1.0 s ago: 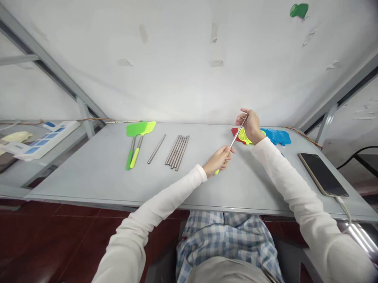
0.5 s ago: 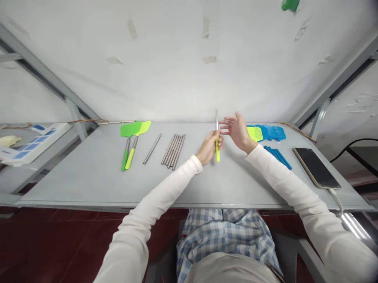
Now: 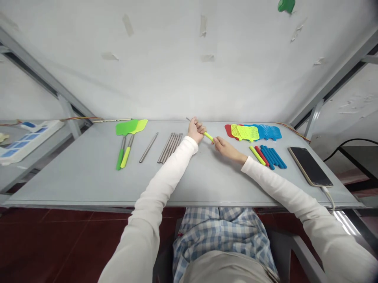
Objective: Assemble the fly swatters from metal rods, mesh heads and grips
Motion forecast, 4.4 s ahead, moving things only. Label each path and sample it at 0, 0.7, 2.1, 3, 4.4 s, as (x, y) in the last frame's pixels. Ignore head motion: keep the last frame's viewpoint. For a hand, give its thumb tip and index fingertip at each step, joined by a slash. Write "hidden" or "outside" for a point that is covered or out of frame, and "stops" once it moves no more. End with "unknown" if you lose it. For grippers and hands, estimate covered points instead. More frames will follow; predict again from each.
yellow mesh swatter head: (141, 125) (141, 125) (141, 125) (141, 125) (230, 117)
yellow grip: (125, 157) (125, 157) (125, 157) hidden (225, 165)
metal rod: (131, 141) (131, 141) (131, 141) hidden (227, 140)
yellow grip: (209, 137) (230, 142) (250, 147) (251, 149) hidden
metal rod: (194, 124) (175, 121) (171, 140) (181, 142) (181, 142)
bunch of metal rods: (170, 147) (170, 147) (160, 142) (175, 145) (175, 145)
left hand: (196, 116)/(195, 123) (176, 107)/(172, 116) (172, 146)/(169, 139) unknown
right hand: (212, 138)/(213, 144) (232, 150)/(234, 158) (251, 150)/(249, 147) (249, 150)/(247, 147) (233, 112)/(229, 122)

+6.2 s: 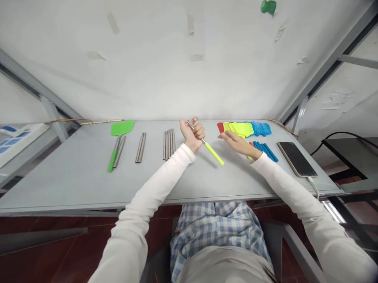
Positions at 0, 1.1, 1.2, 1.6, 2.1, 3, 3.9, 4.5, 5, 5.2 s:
green mesh swatter head: (122, 127) (122, 127) (122, 127) (122, 127) (122, 127) (122, 127) (180, 92) (231, 114) (251, 98) (261, 113)
green grip: (112, 161) (112, 161) (112, 161) (112, 161) (112, 161) (110, 160) (166, 163) (217, 166) (209, 176) (208, 173)
metal rod: (118, 144) (118, 144) (118, 144) (118, 144) (118, 144) (119, 143) (166, 122) (223, 141) (220, 144) (213, 141)
yellow grip: (214, 154) (239, 145) (240, 143) (239, 140) (245, 148) stops
metal rod: (196, 131) (183, 142) (183, 146) hidden hidden (171, 148) stops
bunch of metal rods: (168, 145) (168, 145) (168, 145) (168, 138) (147, 140) (167, 145) stops
left hand: (187, 116)/(195, 122) (195, 121)/(188, 123) (196, 129)/(189, 124) (183, 142)/(177, 132) (158, 149)/(158, 139) (118, 148)/(117, 148) (163, 132)/(163, 128) (228, 128)/(228, 135) (227, 138)/(223, 147) (217, 127)/(213, 139)
right hand: (222, 134)/(222, 138) (238, 148)/(237, 145) (241, 149)/(240, 141) (239, 146)/(237, 143) (213, 149)/(210, 149) (215, 150)/(211, 149) (210, 151)/(207, 144) (226, 114)/(221, 122) (253, 99)/(248, 105) (258, 111)/(258, 114)

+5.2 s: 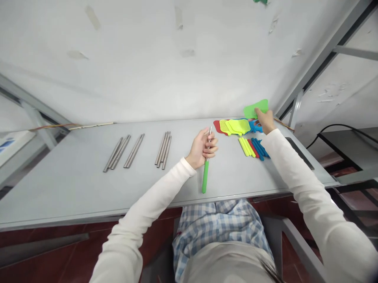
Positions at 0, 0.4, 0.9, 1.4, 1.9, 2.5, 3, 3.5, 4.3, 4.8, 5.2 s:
green mesh swatter head: (256, 109) (252, 125) stops
green grip: (205, 177) (209, 167) (209, 149) (220, 147) (232, 143) (235, 145) (238, 147) stops
metal rod: (209, 143) (200, 134) (193, 128) (159, 116) hidden hidden hidden hidden (141, 153) stops
bunch of metal rods: (162, 149) (162, 149) (162, 149) (162, 149) (162, 149) (150, 148) (130, 147) (125, 148) (121, 152) stops
left hand: (213, 126)/(208, 139) (199, 119)/(195, 134) (184, 114)/(191, 119) (132, 94)/(147, 105) (186, 143)/(183, 130) (163, 149)/(150, 141) (138, 147)/(120, 143) (144, 139)/(137, 134) (190, 147)/(191, 142) (188, 136)/(190, 138) (187, 138)/(190, 140)
right hand: (253, 107)/(254, 111) (256, 119)/(268, 119) (206, 148)/(210, 156) (223, 145)/(227, 156) (234, 146)/(234, 140) (237, 144)/(235, 139) (217, 149)/(215, 149) (209, 152)/(206, 153) stops

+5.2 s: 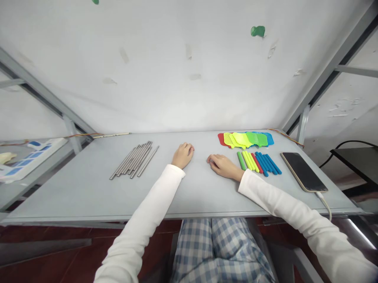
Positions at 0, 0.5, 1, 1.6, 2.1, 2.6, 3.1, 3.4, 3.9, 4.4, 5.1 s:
green grip: (242, 160) (242, 160) (242, 160) (242, 160) (242, 160) (232, 158) (223, 156) (222, 153) (221, 150) (222, 150) (206, 164)
metal rod: (148, 161) (148, 161) (140, 166) (193, 154) (203, 155) (204, 156) (203, 151) (201, 150) (202, 149) (204, 149) (192, 141)
left hand: (191, 150)/(194, 151) (173, 148)/(173, 145) (159, 150)/(158, 146) (192, 144)/(196, 145) (199, 148)/(197, 148) (199, 149)/(198, 150) (189, 148)/(190, 147) (187, 148)/(188, 146) (187, 149)/(187, 146) (191, 148)/(192, 146) (203, 145)/(203, 153)
right hand: (211, 164)/(208, 164) (212, 164)/(209, 164) (213, 164)/(209, 164) (214, 164)/(209, 164) (218, 160)/(212, 160) (236, 153)/(237, 152) (222, 158)/(220, 150) (228, 155)/(222, 149) (227, 152)/(221, 147) (225, 151)/(221, 148) (237, 139)/(235, 137)

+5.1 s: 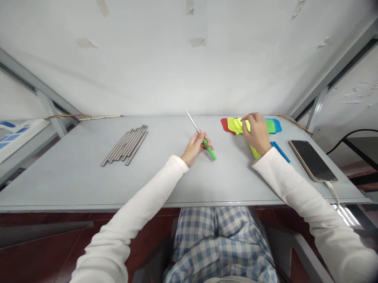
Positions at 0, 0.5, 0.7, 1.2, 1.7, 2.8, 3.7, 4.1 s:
green mesh swatter head: (269, 126) (263, 123) (269, 106) (215, 145) (214, 151) (236, 127) stops
green grip: (210, 150) hidden hidden hidden (177, 145) (174, 141) stops
metal rod: (194, 123) (209, 130) (210, 132) (197, 122) (209, 133) stops
left hand: (205, 129)/(205, 139) (204, 139)/(206, 132) (204, 141)/(207, 134) (195, 132)/(194, 129) (203, 137)/(203, 139) (201, 136)/(203, 134) stops
right hand: (243, 123)/(240, 122) (270, 128)/(268, 124) (273, 111)/(273, 106) (217, 151)/(216, 142) (215, 162)/(213, 140) (237, 127)/(238, 124) stops

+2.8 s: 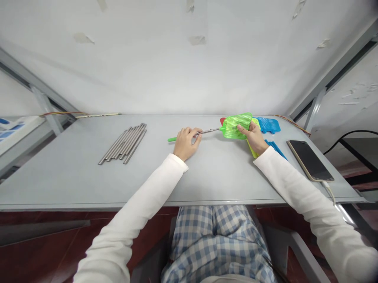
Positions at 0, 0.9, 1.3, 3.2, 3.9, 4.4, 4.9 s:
green mesh swatter head: (236, 127) (236, 128) (235, 128) (106, 127) (110, 127) stops
green grip: (173, 140) (172, 139) (172, 141) hidden (77, 169) stops
metal rod: (207, 131) (206, 133) (207, 134) (93, 143) stops
yellow grip: (253, 147) (253, 147) (253, 147) (253, 147) (252, 153) (238, 151) (226, 144)
metal rod: (136, 146) (136, 146) (136, 146) (136, 146) (142, 141) (145, 137) (153, 133)
left hand: (200, 135)/(202, 133) (200, 136)/(203, 134) (201, 136)/(204, 134) (103, 143)/(97, 149) (146, 142)/(142, 138) (150, 141)/(148, 136) (155, 135)/(154, 134)
right hand: (236, 126)/(237, 123) (238, 127)/(236, 123) (236, 129)/(236, 123) (238, 129)/(235, 131) (243, 137)/(245, 137) (231, 151)/(235, 146) (223, 146)/(225, 145)

